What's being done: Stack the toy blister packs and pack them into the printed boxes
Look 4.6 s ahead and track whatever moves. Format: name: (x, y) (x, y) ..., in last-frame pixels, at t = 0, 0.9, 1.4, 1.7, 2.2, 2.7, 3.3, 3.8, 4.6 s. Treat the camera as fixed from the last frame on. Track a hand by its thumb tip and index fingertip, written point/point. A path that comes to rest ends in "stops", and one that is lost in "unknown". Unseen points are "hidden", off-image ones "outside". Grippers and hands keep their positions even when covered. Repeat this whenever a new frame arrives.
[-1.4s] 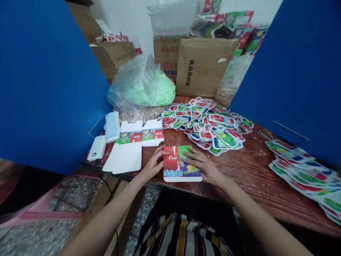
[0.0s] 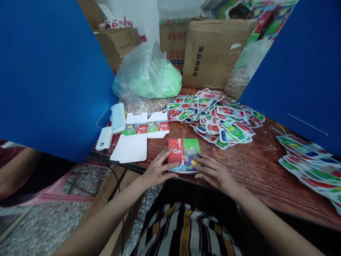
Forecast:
closed red and green printed box: (184, 156) (179, 156) (212, 173) (305, 143) (300, 140) (294, 136) stops
folding printed box with white flaps: (139, 132) (139, 132) (139, 132) (139, 132) (139, 132) (140, 131) (152, 138) (163, 142) (200, 170)
left hand: (174, 174)/(180, 164) (176, 172)/(182, 167) (202, 189)/(215, 189) (200, 181)/(216, 183) (173, 153)/(177, 148) (159, 135)/(157, 131) (154, 143)/(145, 138) (151, 137)/(149, 127) (184, 168)/(169, 155)
right hand: (201, 175)/(194, 166) (201, 158)/(201, 148) (260, 184)/(254, 168) outside unknown

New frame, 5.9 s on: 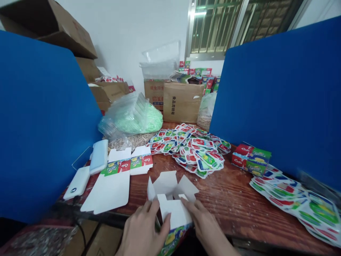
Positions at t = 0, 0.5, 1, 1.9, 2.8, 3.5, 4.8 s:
folding printed box with white flaps: (172, 208) (160, 206) (183, 208) (200, 198) (204, 198) (207, 200) (203, 204)
right hand: (193, 208)/(180, 196) (177, 203)/(182, 184) (207, 202)/(199, 195) (224, 203)/(225, 184) (220, 205)/(218, 193) (215, 198)/(219, 182) (212, 194)/(207, 179)

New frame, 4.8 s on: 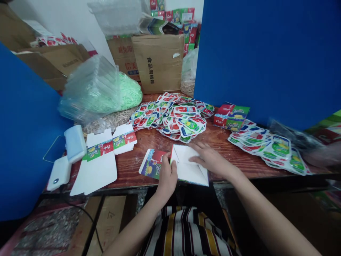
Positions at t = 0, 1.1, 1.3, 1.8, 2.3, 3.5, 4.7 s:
closed red and green printed box: (231, 117) (231, 117) (231, 117) (231, 117) (231, 117) (224, 114) (220, 116)
folding printed box with white flaps: (185, 165) (160, 163) (129, 148) (112, 134) stops
stack of soda-print blister packs: hidden hidden hidden hidden hidden (187, 145) (187, 167)
left hand: (174, 160)/(172, 154) (140, 155)/(142, 148) (105, 144)/(108, 146) (91, 129)/(93, 132) (87, 132)/(60, 132) (178, 159)/(177, 150) (166, 167)/(169, 164)
right hand: (194, 156)/(190, 143) (174, 195)/(162, 197) (167, 184)/(158, 175) (189, 136)/(189, 123) (197, 129)/(188, 121) (228, 119)/(237, 115) (188, 162)/(188, 159)

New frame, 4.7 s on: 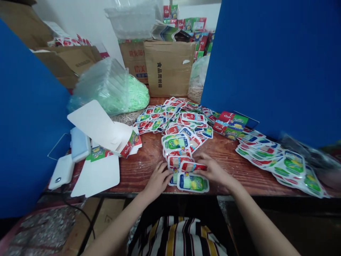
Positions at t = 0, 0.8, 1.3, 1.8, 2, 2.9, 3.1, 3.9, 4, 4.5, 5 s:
stack of soda-print blister packs: (192, 178) (172, 176) (164, 170) (167, 168) (169, 168) (164, 171) (169, 176) stops
red and green soda-print blister pack: (176, 143) (173, 146) (176, 145) (171, 163) hidden hidden hidden hidden hidden hidden hidden
red and green soda-print blister pack: hidden hidden hidden hidden hidden (177, 134) (177, 134) (178, 138) (178, 139) (203, 103) (189, 123)
left hand: (171, 175)/(173, 172) (167, 172)/(164, 167) (159, 169)/(154, 168) (161, 170)/(163, 168) (159, 165)/(164, 163) (159, 173)/(159, 171) (163, 175)/(163, 174) (168, 175)/(167, 174) (166, 175)/(166, 174) stops
right hand: (193, 173)/(194, 169) (178, 152)/(178, 133) (180, 145)/(181, 142) (165, 176)/(164, 168) (161, 186)/(164, 167) (186, 149)/(195, 136) (188, 148)/(194, 141) (184, 153)/(173, 144) (185, 148)/(174, 140) (209, 107)/(207, 106) (192, 130)/(191, 125)

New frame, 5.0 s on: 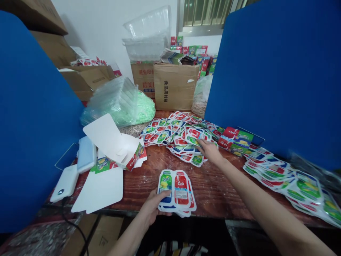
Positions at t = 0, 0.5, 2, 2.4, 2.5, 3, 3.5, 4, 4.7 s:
stack of soda-print blister packs: (176, 192) (176, 187) (174, 193) (179, 189) (180, 189) (179, 189) (183, 199) stops
red and green soda-print blister pack: (194, 137) (199, 158) (176, 180) hidden hidden hidden hidden hidden hidden
small bunch of soda-print blister packs: hidden hidden (195, 136) (195, 136) (195, 135) (202, 138) (183, 173) (207, 157) (179, 173)
left hand: (171, 189)/(169, 191) (173, 186)/(168, 184) (172, 175)/(166, 173) (171, 182)/(169, 171) (170, 182)/(170, 174) (184, 186)/(188, 175) (173, 168)/(176, 168) (169, 166)/(176, 165) (172, 169)/(175, 165)
right hand: (197, 144)/(196, 139) (209, 157)/(205, 159) (184, 183)/(183, 174) (195, 147)/(199, 137) (194, 144)/(197, 133) (205, 153)/(202, 149) (193, 189)/(185, 180) (219, 157)/(215, 154) (187, 192)/(181, 180)

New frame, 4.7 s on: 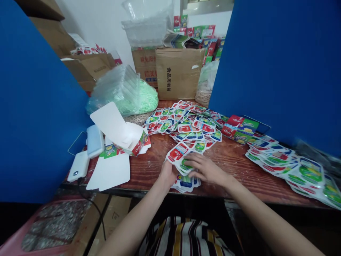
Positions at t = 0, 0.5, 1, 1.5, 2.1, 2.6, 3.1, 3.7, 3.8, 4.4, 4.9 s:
stack of soda-print blister packs: (185, 181) (185, 181) (179, 172) (178, 173) (179, 166) (172, 165) (157, 168) stops
small bunch of soda-print blister packs: (182, 157) (193, 143) (180, 168) hidden hidden hidden hidden hidden hidden hidden hidden
red and green soda-print blister pack: hidden hidden hidden hidden hidden hidden hidden hidden hidden (192, 135) (199, 153)
loose bunch of soda-print blister packs: hidden hidden hidden hidden hidden hidden (193, 143) (193, 143) (194, 143) (189, 157) (201, 179)
left hand: (176, 155)/(179, 151) (165, 149)/(177, 151) (173, 159)/(165, 152) unknown
right hand: (189, 175)/(183, 165) (199, 146)/(198, 141) (187, 162)/(191, 157) (184, 165)/(192, 157) (184, 173)/(188, 156) (182, 161)/(183, 147) (200, 138)/(190, 130) (196, 135)/(193, 124) (193, 135)/(192, 122) (208, 151)/(195, 146) (207, 165)/(210, 150)

